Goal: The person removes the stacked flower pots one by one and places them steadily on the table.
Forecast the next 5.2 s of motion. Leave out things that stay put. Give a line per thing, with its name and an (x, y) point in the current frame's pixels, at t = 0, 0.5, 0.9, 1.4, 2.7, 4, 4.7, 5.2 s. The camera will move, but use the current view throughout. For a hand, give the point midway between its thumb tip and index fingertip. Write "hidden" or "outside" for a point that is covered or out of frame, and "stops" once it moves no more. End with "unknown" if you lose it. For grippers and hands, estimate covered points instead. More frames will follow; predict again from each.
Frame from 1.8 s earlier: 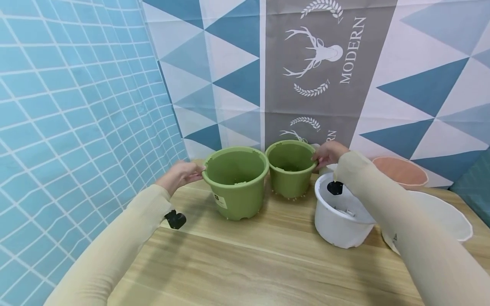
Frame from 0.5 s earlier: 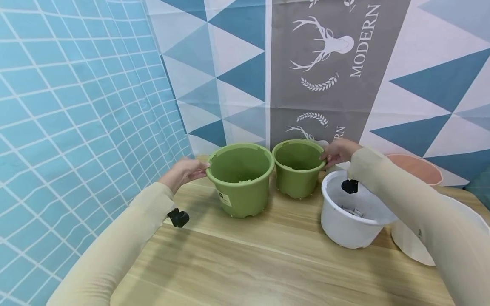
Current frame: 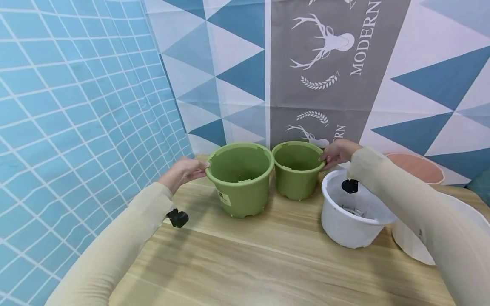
right hand: (317, 163) (319, 161) (322, 161) (320, 159) (325, 157) (336, 160) (355, 177) (371, 183)

